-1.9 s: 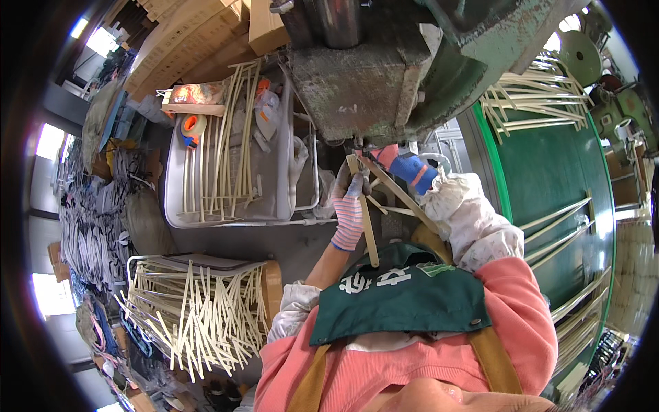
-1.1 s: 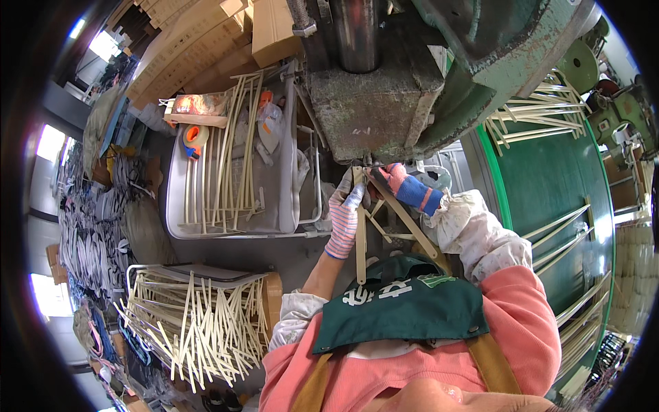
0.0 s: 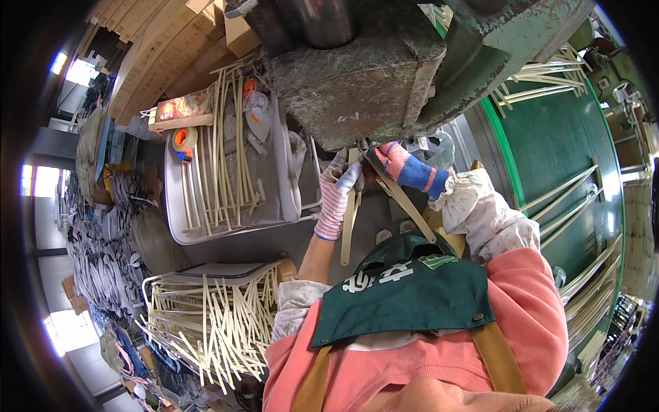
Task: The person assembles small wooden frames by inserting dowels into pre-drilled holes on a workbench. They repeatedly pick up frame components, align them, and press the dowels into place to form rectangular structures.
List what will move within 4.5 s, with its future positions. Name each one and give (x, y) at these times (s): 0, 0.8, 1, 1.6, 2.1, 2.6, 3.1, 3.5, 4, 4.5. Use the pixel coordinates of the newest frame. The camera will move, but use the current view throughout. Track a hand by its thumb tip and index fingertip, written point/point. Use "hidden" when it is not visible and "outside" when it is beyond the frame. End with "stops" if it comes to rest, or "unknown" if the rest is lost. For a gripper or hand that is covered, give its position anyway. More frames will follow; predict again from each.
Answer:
cream hinged rod frame: (377, 203) (376, 203) (375, 199) (382, 200) (390, 201) (393, 194) (397, 240) (352, 330) (301, 366) (334, 297)
left hand: (356, 165)/(357, 152) (355, 168)/(354, 149) (358, 168)/(358, 152) (362, 158)/(366, 156) (376, 166)/(380, 168) (375, 175)/(375, 170) (362, 266)/(362, 247) (364, 310)/(344, 290) outside (250, 388)/(228, 386)
right hand: (369, 158)/(362, 159) (368, 150)/(367, 158) (371, 146)/(362, 156) (371, 155)/(374, 141) (375, 147)/(377, 136) (414, 205)/(395, 165) (448, 241)/(423, 216) (360, 315)/(352, 306) (429, 212)/(426, 210) (419, 273)/(416, 264)

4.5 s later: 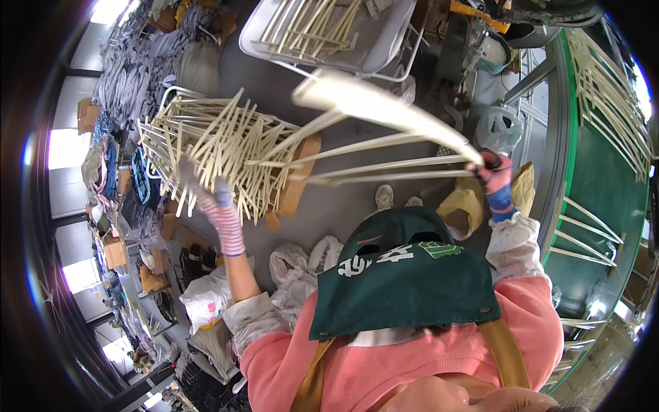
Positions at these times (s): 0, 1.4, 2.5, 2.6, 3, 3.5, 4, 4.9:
cream hinged rod frame: (376, 144) (406, 184) (409, 169) (410, 171) (406, 173) (401, 152) (468, 142) (470, 95)
left hand: (219, 180)/(195, 171) (378, 188)/(371, 190) (387, 174)/(378, 179) (390, 175)/(381, 179) (383, 177)/(375, 179) (327, 150)/(312, 148) (353, 104)/(354, 102) (430, 85)/(422, 73)
right hand: (470, 168)/(472, 160) (454, 208)/(456, 204) (464, 205)/(463, 199) (466, 209)/(465, 200) (464, 203)/(464, 200) (420, 166)/(427, 162) (610, 285)/(607, 270) (513, 116)/(516, 76)

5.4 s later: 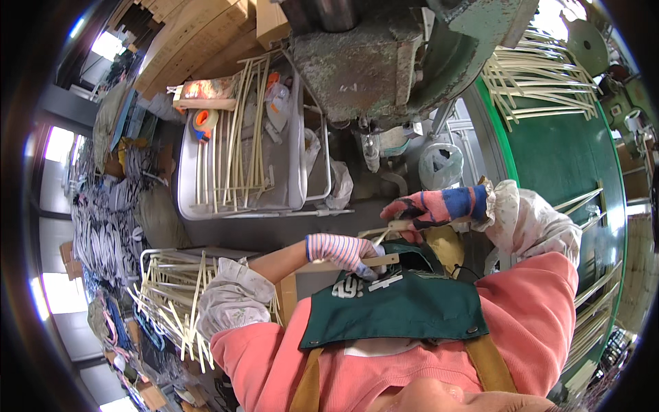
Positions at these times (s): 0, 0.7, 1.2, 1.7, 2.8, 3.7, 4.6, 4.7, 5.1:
cream hinged rod frame: (381, 242) (386, 188) (384, 188) (388, 191) (386, 196) (383, 185) (377, 190) (376, 190) (370, 188)
left hand: (379, 279)/(378, 279) (373, 148)/(375, 152) (376, 145)/(374, 156) (376, 151)/(375, 161) (363, 159)/(363, 148) (367, 150)/(371, 142) (371, 153)/(374, 148) stops
right hand: (410, 230)/(387, 222) (382, 154)/(386, 146) (384, 137)/(378, 133) (385, 142)/(378, 139) (384, 147)/(378, 138) (375, 140)/(371, 146) (380, 149)/(371, 149) (380, 149)/(371, 149) (372, 146)/(375, 151)

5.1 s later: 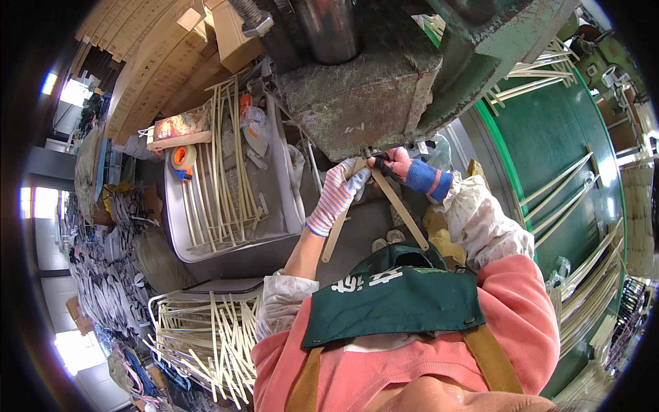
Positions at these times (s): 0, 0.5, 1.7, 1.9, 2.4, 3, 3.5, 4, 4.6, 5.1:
cream hinged rod frame: (373, 206) (377, 198) (376, 184) (374, 181) (390, 223) (438, 225) (448, 210) (510, 198) (616, 243) (567, 136)
left hand: (366, 172)/(372, 168) (369, 168)/(372, 156) (331, 210)/(335, 220) (328, 211)/(332, 219) (323, 270)/(315, 254) (382, 273)/(375, 259) (388, 262)/(381, 247) (517, 268)/(524, 233) (635, 251)/(633, 237) (577, 134)/(584, 120)
right hand: (367, 162)/(369, 166) (367, 156)/(361, 156) (416, 176)/(422, 178) (421, 172)/(427, 172) (459, 240)/(463, 227) (519, 258)/(529, 246) (536, 239)/(539, 229) (576, 203)/(575, 195) unknown

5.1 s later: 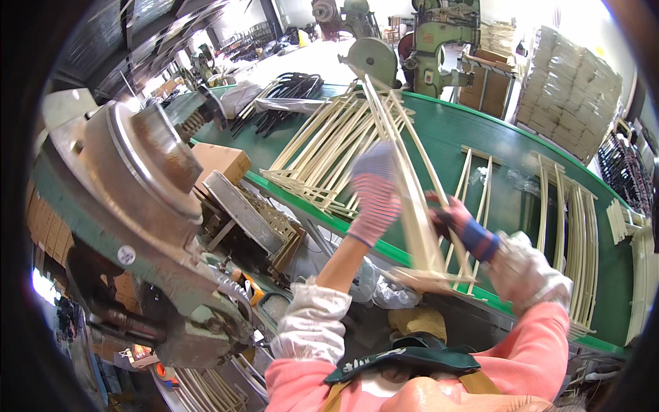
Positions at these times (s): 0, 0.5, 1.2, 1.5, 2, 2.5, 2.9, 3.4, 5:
cream hinged rod frame: (414, 185) (341, 142) (320, 190) stops
cream two-rod frame half: (459, 191) (459, 191) (459, 191) (471, 210) (524, 219) (511, 253) (535, 268) (535, 287) (348, 386)
cream two-rod frame half: (483, 201) (483, 201) (483, 201) (498, 218) (539, 185) (555, 200) (557, 223) (550, 224) (338, 384)
left hand: (395, 195)/(388, 180) (327, 271)/(309, 256) (405, 286)/(400, 275) (426, 278)/(416, 255) (452, 291)/(451, 277) (400, 250)/(405, 253) (457, 247)/(460, 253) (487, 349)/(492, 326) (313, 361)/(339, 356)
right hand: (432, 212)/(427, 194) (347, 153)/(354, 150) (445, 296)/(445, 286) (482, 280)/(484, 272) (594, 240)/(601, 230) (617, 274)/(624, 257) (635, 302)/(646, 279) unknown

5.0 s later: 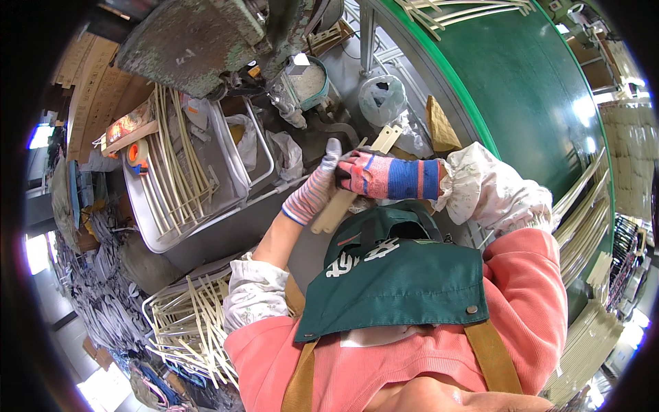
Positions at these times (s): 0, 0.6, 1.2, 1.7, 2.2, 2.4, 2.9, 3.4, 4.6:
cream two-rod frame half: (360, 196) (288, 217) (344, 205) (473, 110) (347, 122) (338, 123) (328, 129) (321, 131) (328, 121)
cream two-rod frame half: (352, 187) (278, 204) (226, 250) (270, 213) (304, 149) (300, 140) (294, 139) (287, 172) (282, 157)
left hand: (336, 144)/(363, 154) (212, 307)/(211, 266) (193, 280)/(195, 262) (259, 199)/(253, 187) (289, 119)/(275, 128) (288, 107)/(273, 112) (288, 109)/(272, 113) (273, 152)/(272, 132) (280, 135)/(273, 105)
right hand: (358, 190)/(345, 183) (380, 145)/(381, 154) (479, 103)/(476, 103) (588, 56)/(579, 44) (342, 110)/(337, 102) (313, 110)/(313, 100) (314, 81)/(315, 77) (304, 88)/(304, 85) (306, 114)/(297, 95)

